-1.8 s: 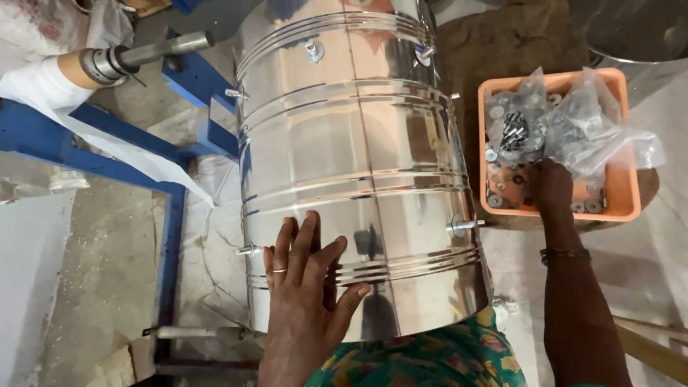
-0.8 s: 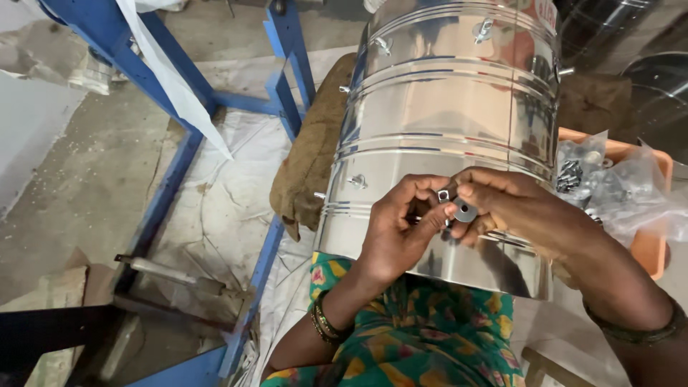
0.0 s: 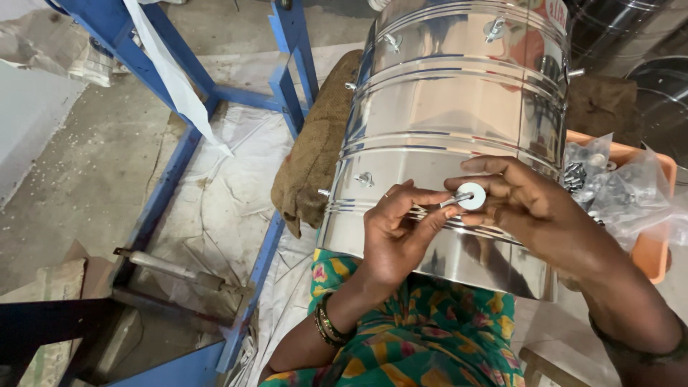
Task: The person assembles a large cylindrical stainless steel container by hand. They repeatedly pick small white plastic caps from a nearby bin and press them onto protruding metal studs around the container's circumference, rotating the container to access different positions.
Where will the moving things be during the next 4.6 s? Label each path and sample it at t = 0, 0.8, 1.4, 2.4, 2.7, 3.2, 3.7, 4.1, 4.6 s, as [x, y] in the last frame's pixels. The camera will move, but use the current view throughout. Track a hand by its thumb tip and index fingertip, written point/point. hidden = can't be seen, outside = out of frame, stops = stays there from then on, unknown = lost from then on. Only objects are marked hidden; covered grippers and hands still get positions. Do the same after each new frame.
large stainless steel cylindrical container: [454, 140] [454, 140] [475, 136] [490, 122] [471, 125] [458, 132] [464, 137] [488, 130] [501, 121]
square metal stud: [456, 199] [457, 173] [489, 181] [456, 170] [437, 175] [421, 190] [423, 196] [451, 180] [476, 171]
round metal washer: [471, 196] [468, 169] hidden [462, 171] [443, 177] [427, 191] [430, 196] [457, 181] hidden
left hand: [447, 212]/[448, 195] [457, 185]/[454, 172] [490, 191]/[484, 181] [461, 179]/[463, 159] [442, 183]/[444, 167] [426, 194]/[427, 182] [429, 200]/[431, 190] [456, 189]/[459, 169] [481, 179]/[484, 162]
right hand: [484, 211]/[464, 171] [495, 180]/[500, 109] [656, 203]/[684, 163] [635, 245]/[631, 239] [567, 260]/[567, 260] [603, 242]/[598, 242] [559, 259]/[580, 263] [553, 254]/[572, 253] [572, 242]/[588, 245]

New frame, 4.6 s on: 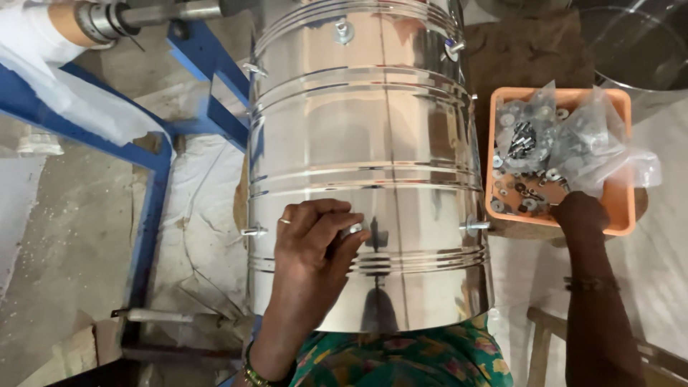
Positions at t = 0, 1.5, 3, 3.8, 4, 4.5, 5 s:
large stainless steel cylindrical container: [365, 161] [339, 184] [334, 182] [328, 177] stops
square metal stud: [354, 229] [377, 244] [366, 249] [360, 240] stops
left hand: [364, 235]/[357, 218] [388, 255]/[375, 243] [377, 259]/[364, 248] [373, 249]/[358, 240] [370, 247]/[355, 234] [374, 248]/[358, 235] [375, 251]/[360, 237]
right hand: [546, 208]/[565, 206] [408, 254]/[404, 248] [412, 261]/[408, 256] stops

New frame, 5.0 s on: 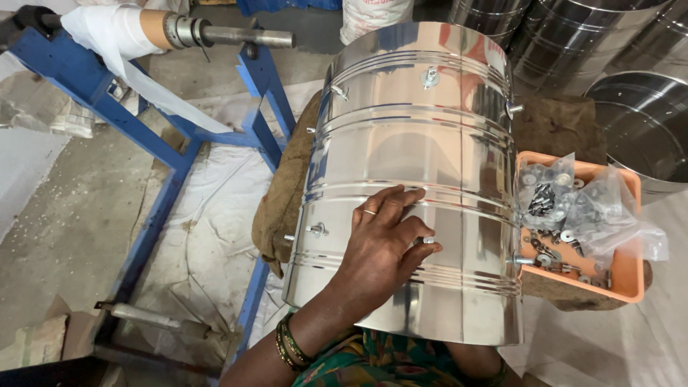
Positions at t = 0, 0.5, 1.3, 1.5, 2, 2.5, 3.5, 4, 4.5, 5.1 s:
large stainless steel cylindrical container: [410, 181] [408, 181] [411, 184] [411, 184] [411, 184] [409, 184] [410, 185] [409, 187] [399, 181] [383, 177]
square metal stud: [428, 240] [426, 240] [430, 244] [429, 244] [426, 243] [424, 244] [425, 246] [427, 248] [386, 245] [332, 233]
left hand: [436, 253]/[424, 239] [435, 253]/[424, 241] [436, 255]/[425, 242] [437, 256]/[426, 241] [435, 256]/[424, 242] [435, 257]/[424, 243] [437, 258]/[425, 244] [436, 256]/[426, 244] [402, 253]/[388, 232] [348, 239]/[337, 224]
right hand: [436, 294]/[432, 290] [437, 297]/[433, 293] [437, 295]/[433, 291] [437, 295]/[432, 291] [437, 296]/[433, 292] [439, 296]/[435, 292] [438, 294]/[434, 291] [434, 283]/[429, 279] [437, 307]/[431, 304] [483, 324]/[483, 336]

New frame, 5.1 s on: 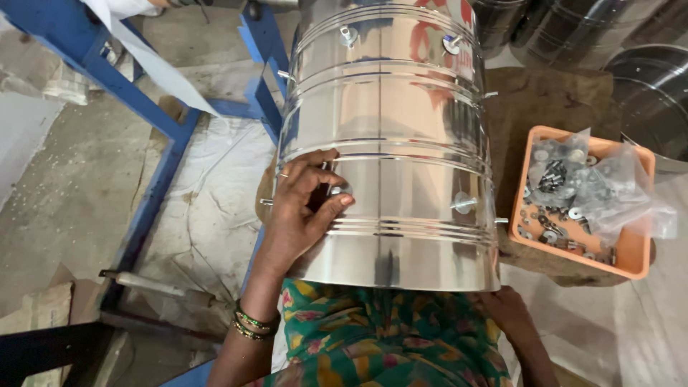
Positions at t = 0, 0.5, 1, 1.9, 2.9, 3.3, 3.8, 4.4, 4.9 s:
large stainless steel cylindrical container: [385, 140] [389, 151] [384, 147] [451, 146] [442, 148] [436, 139] [442, 156] [443, 159] [438, 160]
square metal stud: [337, 191] hidden hidden [511, 143] stops
round metal washer: [340, 191] hidden hidden [509, 144] stops
left hand: [349, 202]/[338, 186] [417, 247]/[396, 200] [426, 248]/[404, 195] [273, 119]/[272, 114] [270, 123]/[268, 139] [277, 156]/[279, 165] [278, 185]/[286, 181] [280, 198]/[285, 210] [280, 201]/[290, 206]
right hand: [477, 288]/[476, 299] [534, 250]/[526, 239] [452, 256]/[456, 225] [633, 125]/[631, 126] [632, 159]/[622, 166] [596, 179]/[606, 156] [493, 253]/[502, 254] [511, 253]/[497, 272] [486, 268]/[515, 280]

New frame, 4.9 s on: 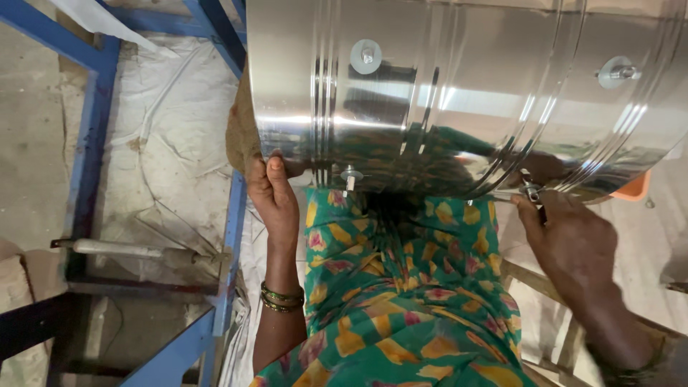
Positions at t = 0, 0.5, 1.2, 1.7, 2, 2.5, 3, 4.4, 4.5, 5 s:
large stainless steel cylindrical container: [464, 86] [462, 91] [467, 89] [472, 84] [469, 82] [465, 78] [463, 81] [463, 58] [464, 58] [462, 67]
left hand: [274, 159]/[285, 162] [274, 156]/[284, 161] [279, 154]/[291, 157] [279, 156]/[290, 160] [278, 164]/[290, 164] [273, 107]/[271, 96] [286, 178]/[292, 171] [270, 73]/[278, 86] [272, 73]/[278, 88] [264, 72]/[273, 92]
right hand: [514, 203]/[543, 211] [550, 205]/[558, 205] [529, 198]/[552, 198] [525, 192]/[537, 204] [623, 108]/[636, 95] [650, 88]/[667, 72] [562, 192]/[562, 177] [519, 144]/[531, 158] [519, 152]/[530, 169] [526, 133]/[522, 158]

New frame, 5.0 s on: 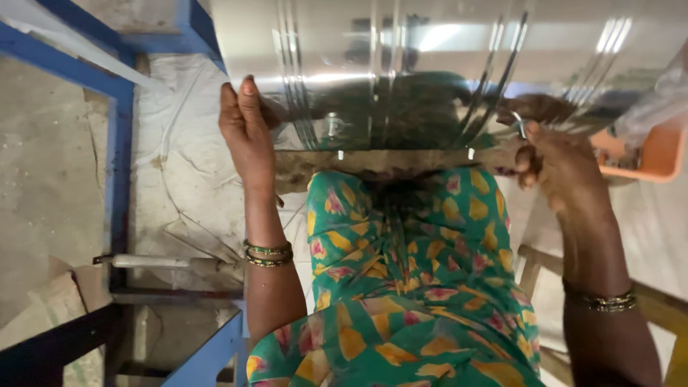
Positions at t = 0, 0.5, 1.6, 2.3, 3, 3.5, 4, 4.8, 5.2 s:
large stainless steel cylindrical container: [446, 56] [429, 89] [433, 83] [432, 91] outside outside outside [452, 48] [453, 67]
left hand: [244, 80]/[258, 98] [234, 81]/[248, 95] [245, 79]/[258, 97] [248, 82]/[262, 101] [258, 124]/[272, 132] [345, 136]/[344, 139] [263, 135]/[286, 154] [203, 124]/[231, 153] [210, 140]/[233, 162]
right hand: [526, 119]/[523, 145] [516, 115]/[515, 149] [524, 117]/[525, 136] [519, 125]/[512, 149] [588, 100]/[574, 101] [670, 50]/[628, 57] outside/[624, 5] outside/[656, 102] [662, 130]/[664, 125]

